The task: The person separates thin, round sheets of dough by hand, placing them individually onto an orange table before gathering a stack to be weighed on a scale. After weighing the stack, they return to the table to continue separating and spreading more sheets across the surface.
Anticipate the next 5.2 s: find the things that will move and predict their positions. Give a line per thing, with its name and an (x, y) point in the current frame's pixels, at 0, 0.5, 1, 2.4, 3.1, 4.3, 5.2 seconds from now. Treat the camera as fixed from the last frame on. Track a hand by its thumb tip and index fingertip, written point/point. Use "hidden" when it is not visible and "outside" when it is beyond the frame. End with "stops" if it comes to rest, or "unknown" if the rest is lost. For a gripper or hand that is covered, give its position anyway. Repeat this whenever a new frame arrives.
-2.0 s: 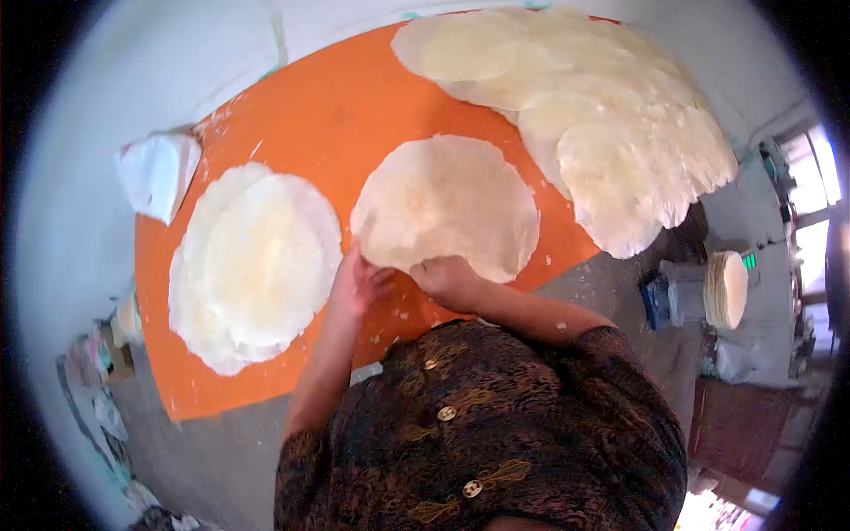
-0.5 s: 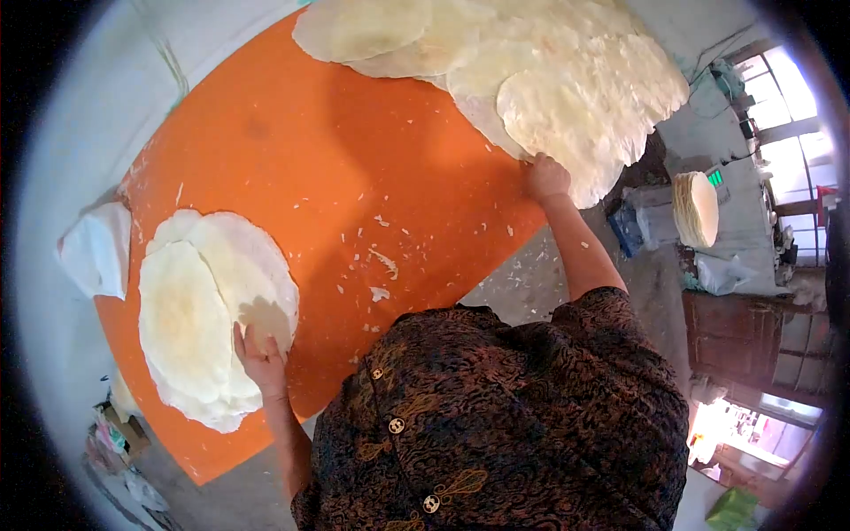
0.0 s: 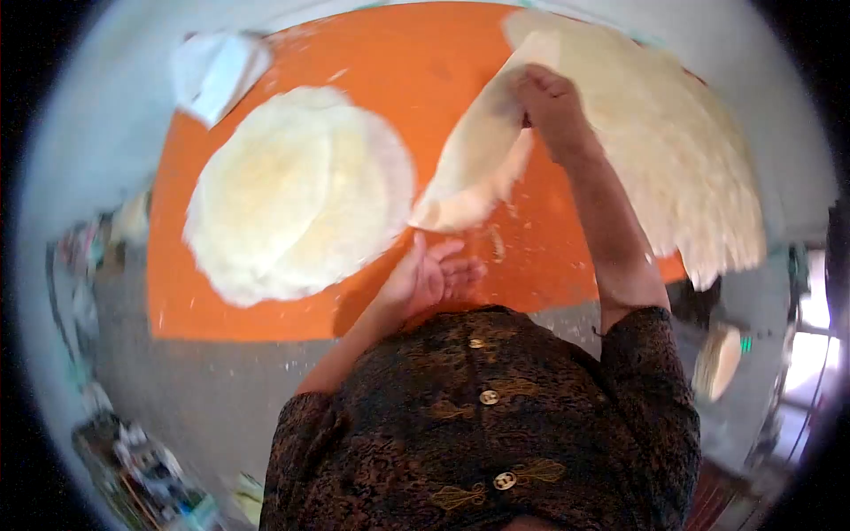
thin round dough sheet: (482, 142) (273, 212) (286, 207) (286, 207) (286, 207) (286, 207) hidden
thin round dough sheet: (578, 58) (578, 58) (578, 58) (587, 66) (550, 82) (251, 196) (270, 200)
left hand: (418, 233)/(466, 247) (215, 290)/(233, 261) (251, 290)/(247, 289) (489, 229)/(480, 200) (492, 231)/(480, 199) (197, 238)/(192, 247) (438, 233)/(415, 209)
right hand: (514, 80)/(506, 90) (356, 234)/(358, 236) (517, 184)/(519, 184) (586, 108)/(588, 99) (565, 69)/(564, 70) (450, 165)/(452, 168) (624, 223)/(636, 212)

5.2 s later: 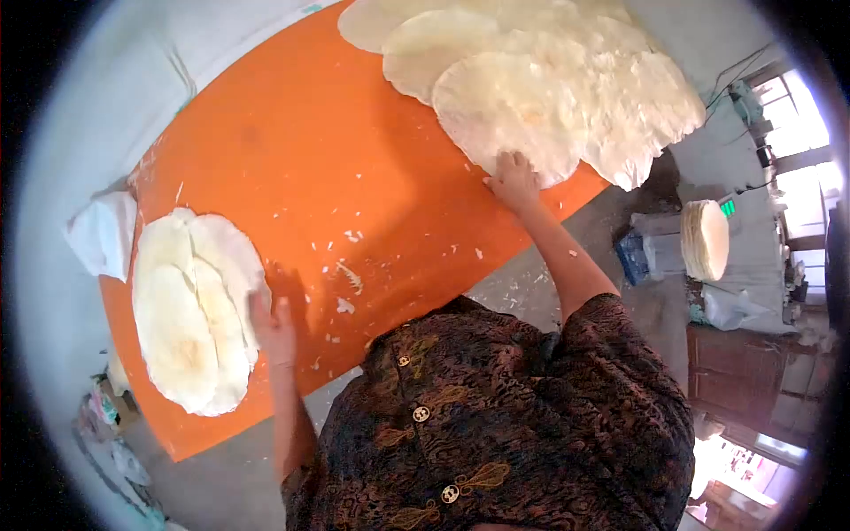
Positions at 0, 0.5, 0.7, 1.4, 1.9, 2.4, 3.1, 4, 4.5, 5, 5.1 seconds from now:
thin round dough sheet: (505, 115) (495, 129) (454, 169) (320, 221) (168, 258) (205, 339) stops
thin round dough sheet: (438, 50) (438, 50) (438, 50) (438, 50) (438, 50) (231, 131) (196, 239) stops
thin round dough sheet: hidden hidden hidden hidden hidden hidden (372, 14) (399, 1) (385, 33) (362, 198) (359, 212)
left hand: (283, 302)/(258, 291) (425, 190)/(437, 192) (394, 183)/(399, 184) (255, 264)/(258, 258) (183, 335)/(167, 312) (261, 333)/(236, 330) (277, 322)/(248, 320) (341, 231)/(310, 227) (340, 229)/(310, 227) (329, 246)/(338, 245) (318, 240)/(323, 239)
right hand: (488, 174)/(496, 154) (465, 180)/(462, 179) (432, 211)/(425, 209) (439, 106)/(437, 97) (436, 80)/(440, 78) (155, 65)/(176, 65) (293, 179)/(296, 176) (401, 48)/(400, 46) (378, 91)/(379, 89) (432, 262)/(431, 261) (422, 265)/(423, 264)

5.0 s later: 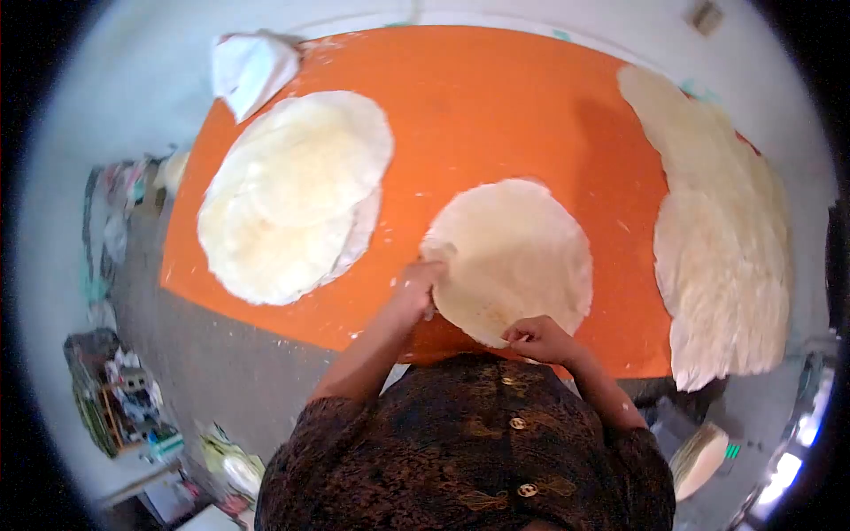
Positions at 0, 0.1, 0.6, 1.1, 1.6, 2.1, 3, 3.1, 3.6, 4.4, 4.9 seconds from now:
thin round dough sheet: (509, 263) (499, 272) (189, 143) (249, 181) (269, 177) (269, 177) (269, 177) (269, 177) hidden hidden hidden
thin round dough sheet: hidden hidden hidden hidden (698, 282) (714, 278) (608, 308) (604, 304) (433, 218) (201, 246) (201, 246)
thin round dough sheet: hidden hidden hidden hidden hidden hidden (716, 330) (711, 330) (703, 323) (450, 184) (288, 199)
left hand: (445, 262)/(451, 265) (440, 249)/(442, 249) (164, 122)/(173, 100) (298, 197)/(293, 179) (423, 257)/(420, 228) (481, 304)/(484, 276) (534, 289)/(534, 284) (529, 283)/(528, 279) (344, 183)/(357, 184) (346, 295)/(335, 269) (369, 311)/(362, 289)
right hand: (513, 345)/(513, 343) (505, 343)/(505, 341) (468, 327)/(473, 326) (477, 349)/(485, 344) (531, 327)/(536, 322) (676, 320)/(686, 306) (666, 365)/(680, 353) (671, 366)/(685, 353) (675, 322)/(677, 324) (433, 138)/(433, 127) (333, 241)/(324, 258)

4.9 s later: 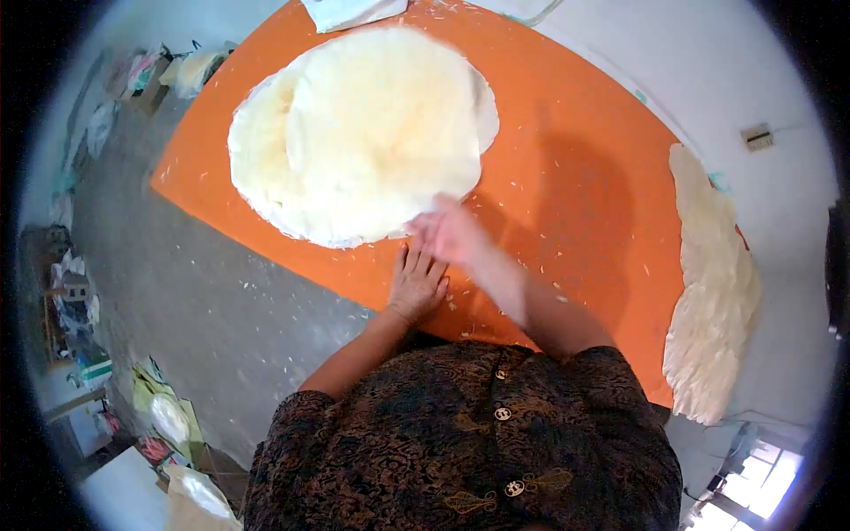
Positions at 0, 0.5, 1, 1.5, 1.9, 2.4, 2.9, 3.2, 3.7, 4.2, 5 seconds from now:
thin round dough sheet: (382, 133) (388, 153) stops
thin round dough sheet: hidden hidden (697, 343) (703, 343) (642, 304) (585, 284) (576, 285) (578, 284) (578, 281) (530, 186) (449, 94)
thin round dough sheet: hidden hidden (684, 190) (684, 190) (684, 190) (684, 190) (689, 195) (677, 232) (659, 272) (671, 271) (660, 278)
left hand: (445, 281)/(444, 256) (445, 290)/(440, 271) (581, 322)/(587, 300) (598, 324)/(601, 300) (632, 280)/(627, 277) (568, 270)/(562, 266) (568, 268)/(558, 265) (573, 267)/(567, 267) (584, 276)/(581, 273) (571, 148)/(550, 151) (482, 233)/(479, 219)
right hand: (436, 197)/(416, 211) (429, 265)/(429, 284) (659, 334)/(671, 331) (681, 347)/(681, 345) (643, 316)/(637, 305) (690, 240)/(695, 232) (690, 222)/(689, 221) (687, 281)/(687, 279) (644, 306)/(655, 288) (686, 290)/(687, 286) (689, 252)/(682, 239)

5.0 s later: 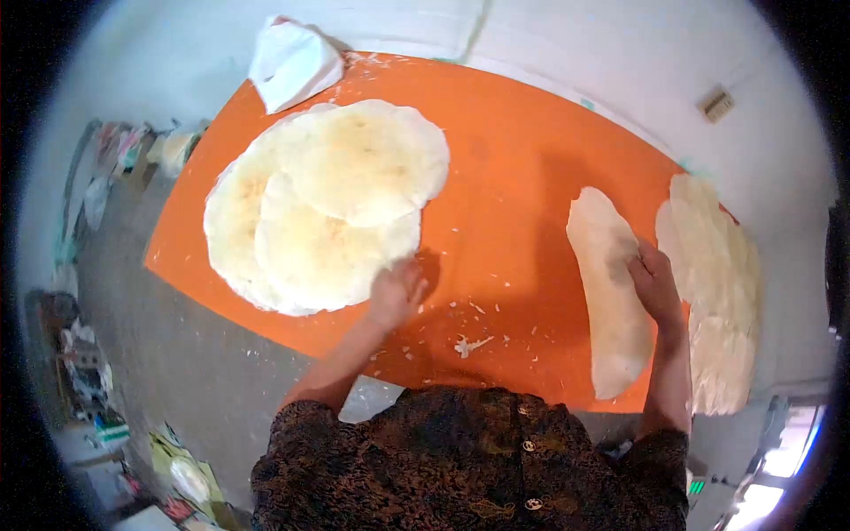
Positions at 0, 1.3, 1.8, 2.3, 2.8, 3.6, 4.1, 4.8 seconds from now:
thin round dough sheet: (611, 292) (314, 173) (314, 173) (314, 173) (314, 173) hidden hidden hidden
thin round dough sheet: hidden hidden (688, 250) (691, 259) (560, 314) (320, 179) (300, 166) (294, 169)
left hand: (420, 285)/(415, 272) (480, 328)/(480, 308) (534, 316)/(532, 294) (533, 316)/(534, 293) (480, 310)/(480, 301) (257, 182)/(254, 185) (237, 155)/(244, 160) (307, 206)/(309, 200)
right hand: (632, 258)/(622, 246) (556, 234)/(554, 231) (669, 280)/(680, 275) (664, 273)/(663, 272) (522, 366)/(527, 367) (521, 355)/(524, 354) (521, 355)/(524, 356) (536, 312)/(535, 318)

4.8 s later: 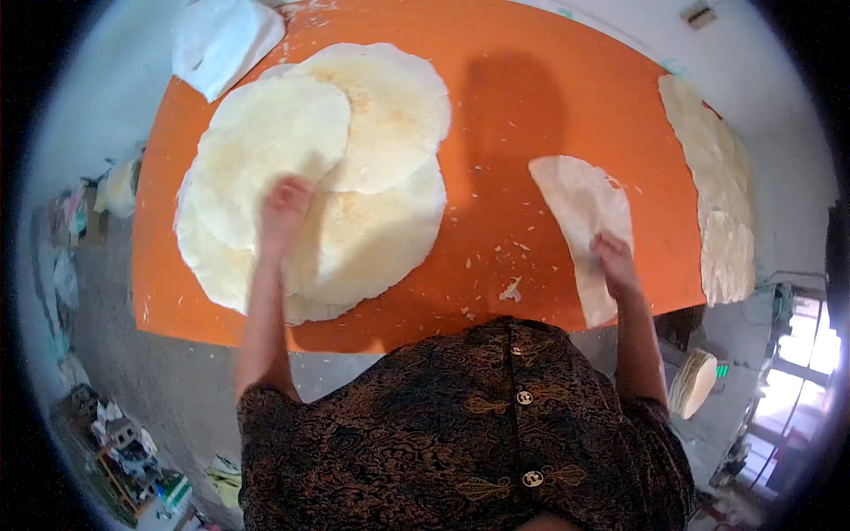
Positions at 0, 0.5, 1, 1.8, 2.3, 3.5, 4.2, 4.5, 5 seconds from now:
thin round dough sheet: (272, 153) (243, 189) hidden hidden hidden hidden hidden hidden hidden
thin round dough sheet: (588, 232) (492, 66) (274, 195) (261, 179) (261, 179) (261, 179) (261, 179) hidden hidden
thin round dough sheet: hidden hidden hidden hidden (728, 159) (708, 148) (589, 195) (443, 43) (320, 226)
thin round dough sheet: hidden hidden hidden hidden hidden hidden (660, 255) (658, 264) (673, 269)
left hand: (306, 192)/(303, 183) (338, 186)/(371, 173) (214, 274)/(210, 274) (375, 241)/(352, 222) (631, 236)/(630, 210) (638, 230)/(634, 202) (531, 146)/(518, 148) (421, 96)/(412, 82) (380, 287)/(370, 273)
right hand: (594, 244)/(593, 250) (634, 29)/(611, 43) (491, 241)/(486, 241) (572, 264)/(569, 258) (672, 239)/(670, 239) (674, 176)/(671, 172) (646, 300)/(643, 285) (641, 296)/(637, 284) (695, 256)/(685, 240)

